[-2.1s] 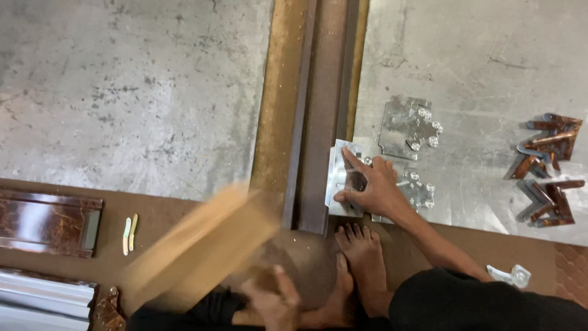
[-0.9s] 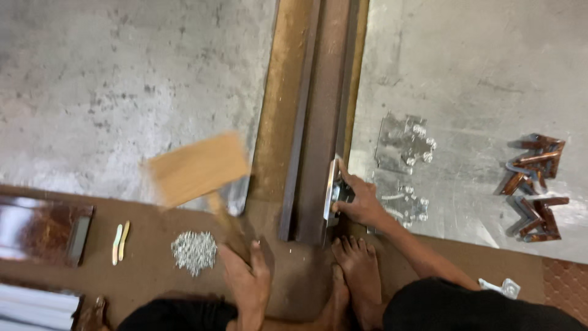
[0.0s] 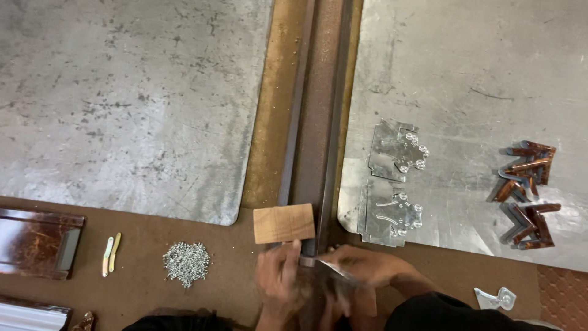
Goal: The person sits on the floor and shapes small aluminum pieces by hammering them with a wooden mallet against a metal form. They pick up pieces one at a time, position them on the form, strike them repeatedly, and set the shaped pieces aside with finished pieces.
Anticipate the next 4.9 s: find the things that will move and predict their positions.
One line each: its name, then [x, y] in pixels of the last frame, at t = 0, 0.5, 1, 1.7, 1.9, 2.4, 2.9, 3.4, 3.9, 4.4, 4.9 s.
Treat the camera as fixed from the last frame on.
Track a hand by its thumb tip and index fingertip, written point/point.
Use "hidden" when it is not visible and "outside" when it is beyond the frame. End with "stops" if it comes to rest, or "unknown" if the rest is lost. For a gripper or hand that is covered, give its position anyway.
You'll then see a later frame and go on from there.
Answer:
embossed aluminum plate: [333, 268] [335, 225] [337, 232] [338, 231] [347, 240] [295, 218] [292, 225] [218, 183] stops
embossed aluminum plate: hidden hidden hidden hidden [330, 212] [386, 214] [292, 225] [218, 183] hidden hidden hidden
embossed aluminum plate: [390, 213] [390, 213] [390, 213] [390, 213] [390, 213] [390, 213] [390, 213] [384, 212] [371, 217] [320, 224] [317, 225]
left hand: [298, 254]/[288, 235] [366, 267]/[347, 218] [355, 267]/[340, 221] [352, 267]/[351, 227] [329, 261]/[327, 223] [324, 243]/[322, 214] [277, 247]/[261, 227] [210, 209]/[200, 197] [309, 254]/[302, 238] [301, 264]/[288, 237] [296, 262]/[288, 240]
right hand: [342, 263]/[318, 258] [360, 215]/[326, 192] [360, 240]/[324, 193] [369, 250]/[333, 193] [364, 251]/[335, 198] [406, 195]/[396, 177] [345, 224]/[348, 201] [387, 229]/[409, 202] [396, 217]/[398, 214] [354, 219]/[349, 216] [349, 228]/[330, 197]

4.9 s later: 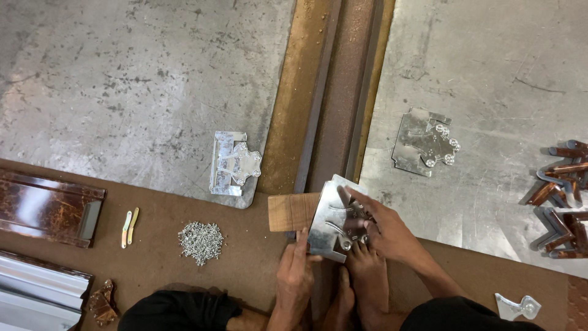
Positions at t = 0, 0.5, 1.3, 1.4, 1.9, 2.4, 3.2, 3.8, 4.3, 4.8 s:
wooden mallet: [291, 212] [291, 212] [294, 211] [292, 205] [303, 149] [296, 200] [297, 181] [279, 143] [275, 180] [304, 204]
embossed aluminum plate: [338, 219] [336, 218] [370, 194] [367, 195] [366, 197] [364, 199] stops
left hand: [311, 252]/[304, 229] [311, 252]/[305, 232] [317, 273]/[305, 269] [307, 269]/[293, 268] [304, 227]/[288, 218] [288, 244]/[273, 239] [291, 242]/[284, 243] [292, 231]/[276, 227] [283, 258]/[268, 247] [289, 277]/[269, 259]
right hand: [369, 222]/[351, 188] [341, 231]/[341, 191] [349, 218]/[361, 172] [346, 222]/[359, 172] [345, 218]/[360, 171] [346, 217]/[359, 169] [347, 215]/[361, 169] [345, 216]/[359, 166] [347, 218]/[359, 167] [347, 222]/[359, 169]

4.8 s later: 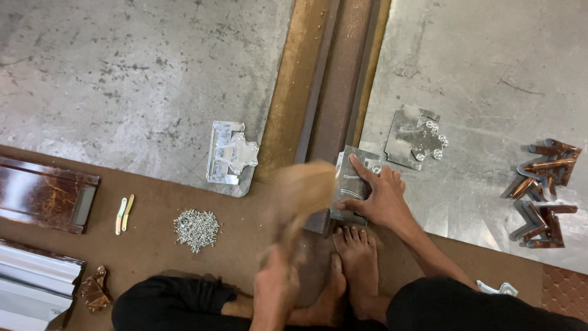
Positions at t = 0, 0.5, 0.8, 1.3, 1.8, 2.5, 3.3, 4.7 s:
wooden mallet: [299, 193] [242, 161] [220, 171] [295, 151] [294, 155] [256, 150] [282, 179] [291, 186]
embossed aluminum plate: [356, 184] [354, 182] [353, 182] [353, 183] [351, 183] [347, 180] [346, 181] [347, 210]
left hand: [283, 263]/[264, 246] [276, 240]/[257, 235] [270, 236]/[248, 232] [293, 226]/[282, 216] [305, 228]/[288, 215] [288, 221]/[268, 215] [291, 248]/[274, 235] [383, 255]/[370, 205]
right hand: [340, 210]/[352, 160] [338, 209]/[351, 160] [340, 207]/[351, 158] [340, 206]/[352, 155] [339, 205]/[353, 154] [336, 205]/[351, 151] [334, 205]/[351, 150] [379, 235]/[346, 197]

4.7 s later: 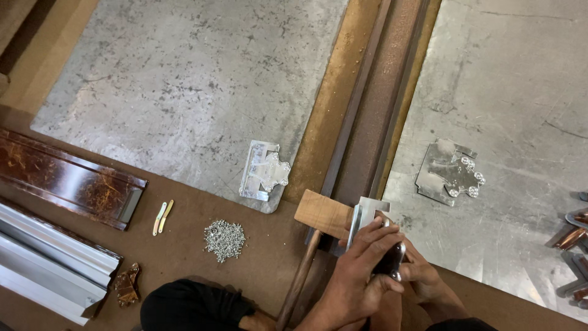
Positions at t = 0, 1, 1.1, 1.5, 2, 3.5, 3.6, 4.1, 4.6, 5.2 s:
wooden mallet: [323, 215] [323, 215] [323, 215] [323, 215] [323, 215] [323, 215] [323, 215] [323, 215] [327, 213] [336, 169]
embossed aluminum plate: [375, 237] [380, 240] [390, 245] [343, 210] [343, 219] [270, 163] stops
embossed aluminum plate: hidden hidden [370, 224] [425, 233] [343, 222] hidden hidden hidden hidden hidden
embossed aluminum plate: [448, 173] [448, 173] [448, 173] [448, 173] [448, 173] [365, 224] [352, 221] [353, 233] [388, 220] [385, 216]
embossed aluminum plate: hidden hidden hidden hidden hidden [411, 223] [433, 210] [455, 196] stops
left hand: [410, 289]/[399, 234] [395, 287]/[393, 242] [387, 273]/[385, 230] [373, 249]/[380, 219] [322, 236]/[312, 222] [348, 233]/[341, 215] [337, 232]/[329, 213] [338, 248]/[326, 223] [322, 276]/[303, 253] [324, 225]/[316, 222]
right hand: [406, 268]/[374, 225] [401, 274]/[372, 222] [406, 273]/[376, 224] [468, 244]/[451, 213] [364, 224]/[374, 202] [442, 230]/[441, 221] [463, 215]/[466, 208] [358, 239]/[356, 201] [373, 237]/[388, 194] [367, 237]/[384, 190]

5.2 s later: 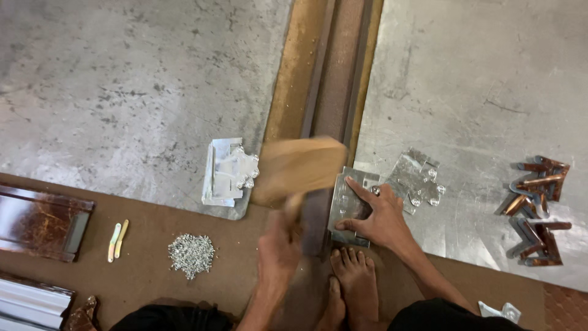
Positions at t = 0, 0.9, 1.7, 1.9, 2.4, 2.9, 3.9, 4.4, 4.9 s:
wooden mallet: [299, 171] [233, 254] [222, 198] [262, 167] [223, 153] [263, 196] [289, 188] [196, 224] [286, 202]
left hand: [295, 225]/[286, 223] [270, 265]/[253, 259] [275, 247]/[264, 246] [286, 230]/[271, 220] [274, 230]/[253, 227] [283, 269]/[258, 256] [288, 262]/[274, 261] [267, 262]/[246, 264] [284, 284]/[268, 269]

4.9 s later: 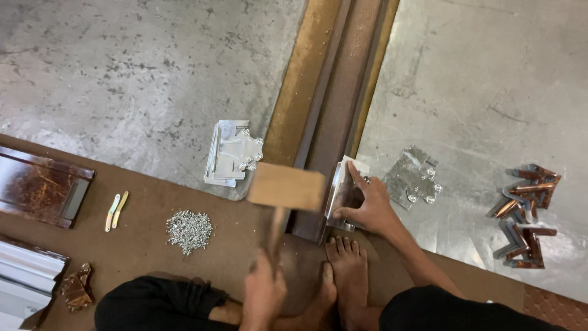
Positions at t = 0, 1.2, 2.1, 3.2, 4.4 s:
wooden mallet: [286, 188] [171, 184] [291, 205] stops
embossed aluminum plate: [346, 192] [340, 194] [356, 264] [345, 227] [403, 144]
left hand: [278, 267]/[263, 251] [266, 233]/[240, 230] [318, 250]/[317, 228] [353, 261]/[351, 220] [313, 224]/[303, 208]
right hand: [334, 218]/[349, 164] [327, 217]/[348, 164] [360, 248]/[335, 244] [366, 249]/[342, 207] [417, 144]/[416, 147]

